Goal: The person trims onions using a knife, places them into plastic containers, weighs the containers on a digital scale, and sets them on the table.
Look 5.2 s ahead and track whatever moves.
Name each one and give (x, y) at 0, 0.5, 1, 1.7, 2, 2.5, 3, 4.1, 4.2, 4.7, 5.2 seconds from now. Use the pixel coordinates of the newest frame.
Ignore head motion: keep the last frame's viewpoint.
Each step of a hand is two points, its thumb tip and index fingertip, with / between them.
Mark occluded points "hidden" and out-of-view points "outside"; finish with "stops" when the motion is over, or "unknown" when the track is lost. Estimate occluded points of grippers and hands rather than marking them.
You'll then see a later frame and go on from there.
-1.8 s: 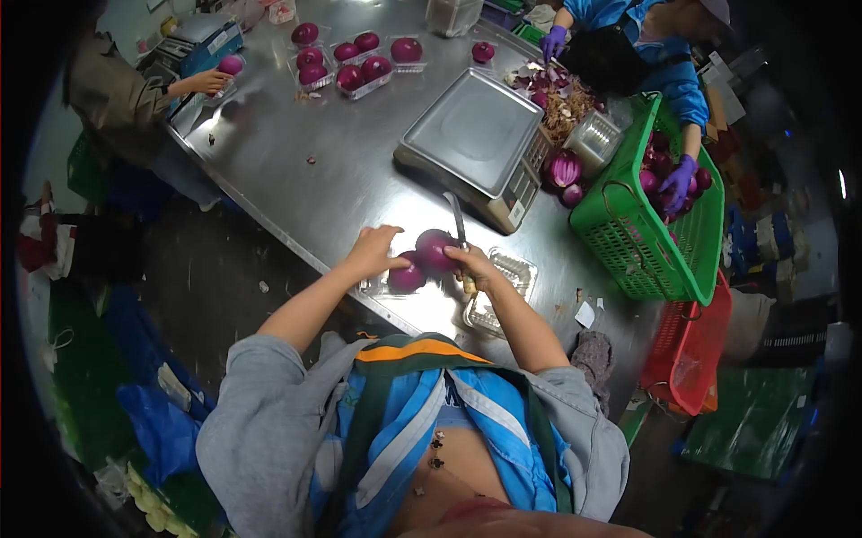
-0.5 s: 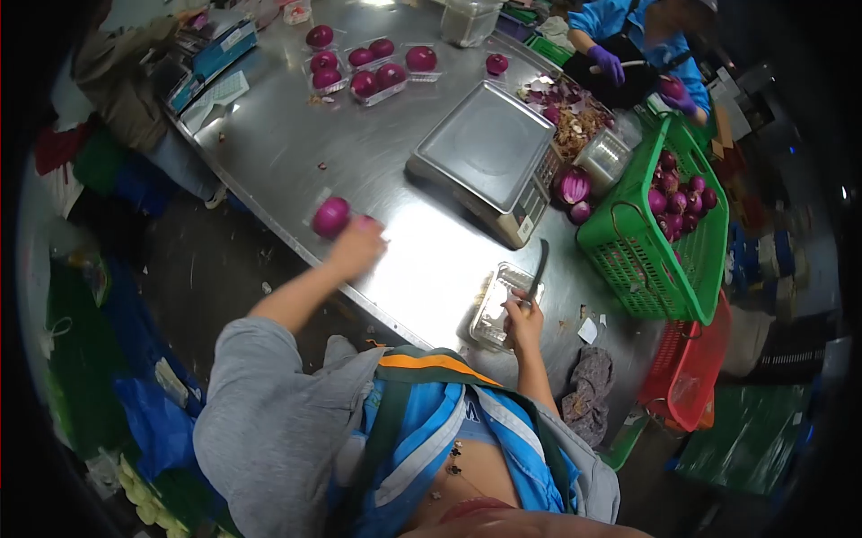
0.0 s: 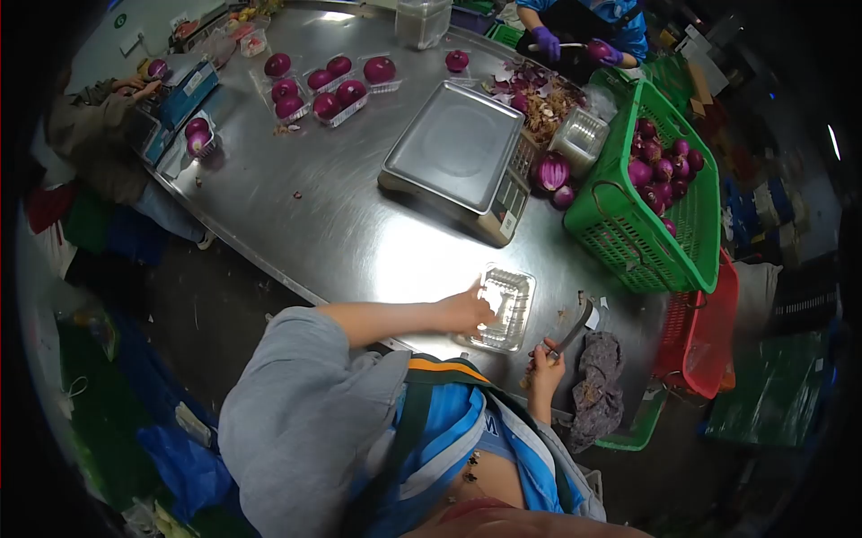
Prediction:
curved knife with wooden handle: (566, 339) (561, 335) (521, 342) (598, 352) (637, 346) (679, 216) (678, 248) (610, 391) (625, 391) (593, 383) (594, 364)
stack of clear plastic containers: (500, 309) (499, 305) (489, 310) (522, 325) stops
clear plastic container: (497, 308) (492, 303) (413, 258) hidden hidden hidden (403, 270) stops
red onion: hidden hidden hidden hidden (613, 175) (611, 197) (548, 276) (600, 379) (601, 377) (566, 363) (531, 337)
left hand: (474, 333)/(487, 318) (464, 330)/(471, 331) (419, 321)/(432, 301) (620, 182)/(634, 185) (627, 194)/(633, 185) (632, 177)/(642, 196) (574, 285)/(570, 259) (605, 414)/(638, 368) (596, 413)/(633, 361) (584, 398)/(595, 342) (543, 377)/(565, 319)
right hand: (537, 347)/(545, 341) (532, 350)/(538, 343) (507, 340)/(522, 330) (580, 365)/(583, 360) (621, 351)/(626, 349) (675, 237)/(672, 244) (673, 268)/(672, 271) (614, 398)/(595, 385) (625, 397)/(610, 375) (596, 400)/(624, 371) (580, 371)/(586, 342)

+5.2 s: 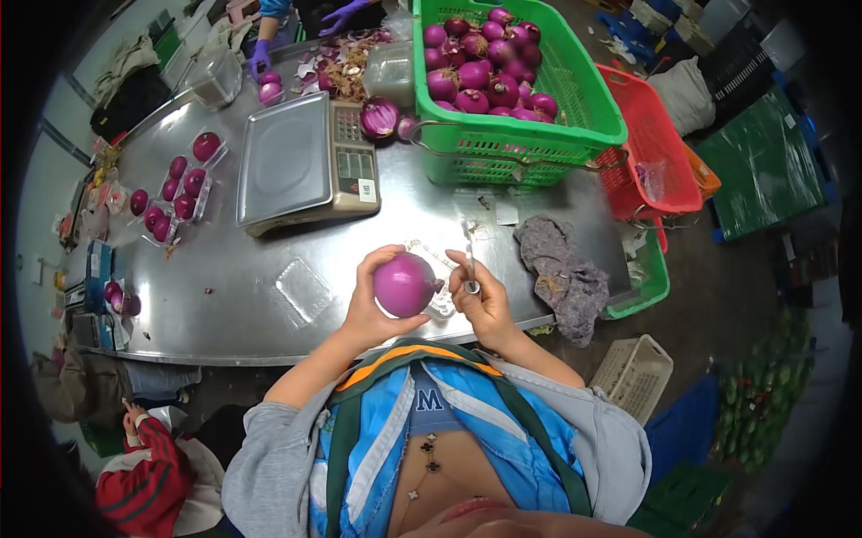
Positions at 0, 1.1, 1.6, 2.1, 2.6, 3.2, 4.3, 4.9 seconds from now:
curved knife with wooden handle: (470, 273) (470, 256) (505, 232) (508, 256) (546, 247) (566, 219) (567, 281) (574, 263)
red onion: (404, 284) (392, 278) (316, 265) (310, 293) stops
red onion: hidden hidden hidden hidden (457, 78) (527, 140) (522, 253) (523, 251)
left hand: (426, 318)/(394, 254) (418, 293)/(375, 269) (335, 283)/(304, 248) (307, 241)/(299, 220) (444, 84)/(456, 79) (525, 177)/(526, 109) (522, 277)/(520, 223) (529, 270)/(522, 227)
right hand: (453, 291)/(449, 257) (449, 277)/(441, 271) (487, 261)/(490, 252) (494, 275)/(498, 268) (533, 263)/(536, 255) (568, 229)/(576, 204) (579, 296)/(593, 258) (563, 292)/(554, 289)

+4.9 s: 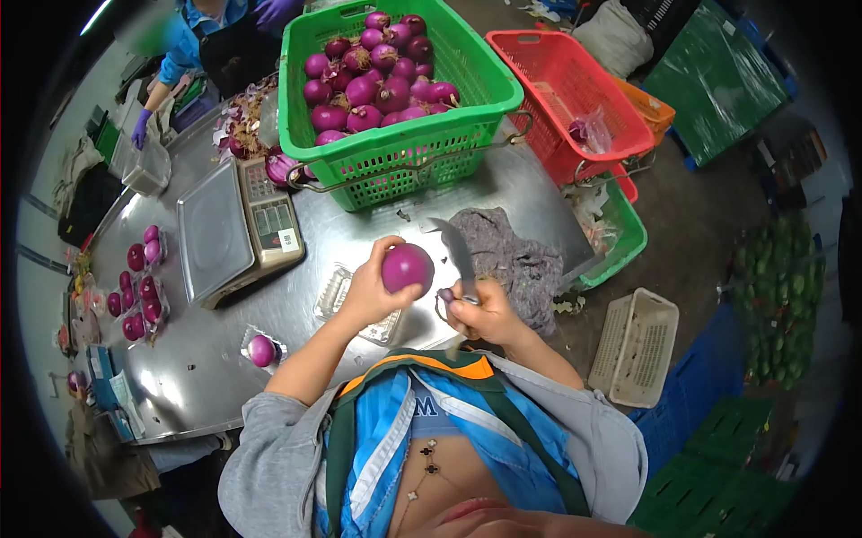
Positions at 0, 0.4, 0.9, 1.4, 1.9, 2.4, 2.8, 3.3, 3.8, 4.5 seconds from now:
curved knife with wooden handle: (462, 269) (458, 258) (420, 313) (465, 294) (413, 298) (504, 239) (494, 241) (499, 253) stops
clear plastic container: (263, 350) (263, 350) (263, 350) (263, 350) (263, 350) (263, 350) (263, 350) (263, 350) (224, 346) (208, 241)
red onion: (261, 350) (261, 350) (261, 350) (261, 350) (261, 350) (261, 350) (261, 350) (261, 350) (238, 352) (213, 252)
red onion: (407, 270) (405, 278) (398, 286) (405, 285) (402, 288) (396, 307) (295, 308) (242, 351) (211, 337) (201, 227)
left hand: (417, 289)/(400, 245) (368, 242)/(429, 270) (360, 271)/(402, 273) (396, 311)/(394, 248) (419, 319)/(396, 256) (410, 340)/(394, 269) (315, 321)/(282, 291) (226, 351)/(211, 342) (223, 366)/(221, 357) (180, 285)/(173, 278)
right hand: (449, 307)/(443, 305) (437, 307)/(439, 250) (422, 317)/(415, 274) (421, 313)/(428, 264) (432, 312)/(440, 259) (507, 260)/(517, 235) (482, 274)/(491, 249) (309, 353)/(303, 338) (254, 347)/(240, 328) (238, 269)/(240, 246)

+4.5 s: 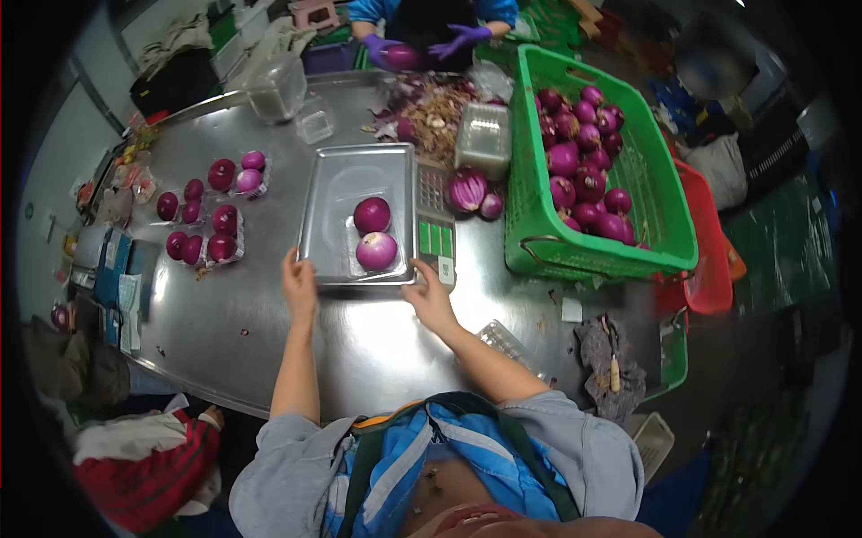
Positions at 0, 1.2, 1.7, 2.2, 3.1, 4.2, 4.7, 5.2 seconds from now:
curved knife with wooden handle: (613, 363) (613, 363) (613, 363) (613, 363) (613, 363) (610, 354) (655, 354) (646, 363)
stack of clear plastic containers: (509, 352) (509, 352) (509, 352) (503, 366) (549, 326) stops
clear plastic container: (373, 235) (314, 265) (201, 354) (164, 346) stops
red onion: (376, 252) (320, 285) (208, 357) (157, 353) stops
red onion: (372, 215) (310, 242) (190, 346) (164, 336) stops
clear plastic container: hidden hidden hidden (503, 363) (550, 325) (393, 366) stops
red onion: hidden hidden hidden hidden hidden (625, 221) (638, 204) (601, 344)
left hand: (307, 262)/(297, 247) (304, 315)/(288, 285) (210, 369)/(200, 372) (306, 319)/(295, 304) (378, 359)/(372, 337) (620, 229)/(636, 207) (639, 228)/(639, 193) (595, 345)/(593, 326)
right hand: (404, 289)/(413, 262) (348, 294)/(346, 264) (455, 346)/(452, 333) (540, 378)/(556, 370) (587, 359)/(612, 339) (607, 376)/(615, 368) (639, 366)/(640, 366) (633, 371)/(640, 361)

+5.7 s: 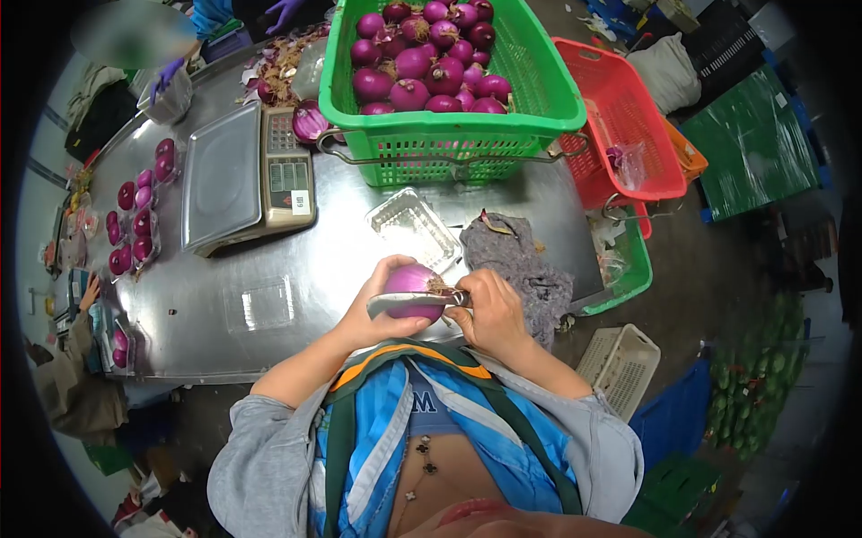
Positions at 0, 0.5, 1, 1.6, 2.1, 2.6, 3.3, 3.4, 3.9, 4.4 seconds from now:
curved knife with wooden handle: (424, 299) (454, 294) (439, 312) (528, 274) (455, 311) (503, 304) (502, 288) (493, 269) (393, 276) (378, 308)
red onion: (414, 293) (431, 299) (439, 307) (433, 302) (446, 291) (422, 302) (376, 338) (345, 324) (266, 308) (263, 302)
left hand: (428, 325)/(412, 260) (449, 324)/(436, 268) (457, 342)/(447, 280) (447, 342)/(442, 273) (448, 326)/(449, 257) (433, 345)/(428, 266) (340, 305)/(403, 331) (311, 297)/(364, 322) (274, 322)/(251, 301) (340, 411)/(340, 404)
right hand: (444, 308)/(461, 283) (470, 323)/(490, 294) (470, 340)/(488, 319) (529, 308)/(535, 302) (470, 344)/(497, 289) (506, 329)/(522, 297) (498, 280)/(497, 268) (492, 283)/(481, 277) (397, 313)/(395, 300) (413, 370)/(410, 346)

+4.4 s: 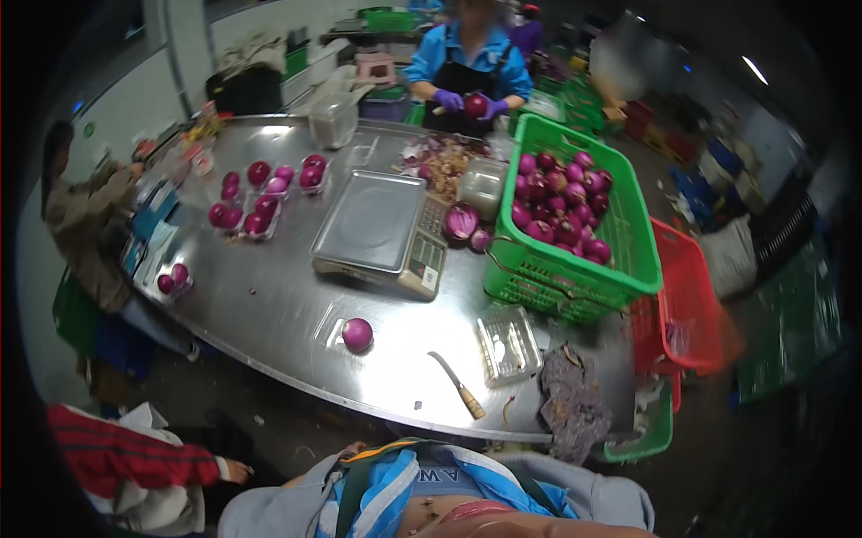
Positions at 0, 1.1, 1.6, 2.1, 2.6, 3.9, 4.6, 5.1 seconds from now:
curved knife with wooden handle: (458, 386) (458, 386) (458, 386) (458, 386) (458, 386) (464, 398) (547, 375) (551, 372)
left hand: (374, 457)/(375, 452) (312, 450)/(314, 445) (317, 454)/(320, 449) (305, 469)/(307, 463) (309, 470)/(311, 464) (454, 393)/(463, 381) (609, 281)/(632, 281) (604, 295)/(626, 293)
right hand: (471, 443)/(478, 423) (406, 494)/(414, 481) (400, 492)/(407, 481) (410, 498)/(417, 489) (414, 500)/(420, 492) (479, 408)/(483, 400) (557, 381)/(555, 382) (561, 377)/(559, 376)

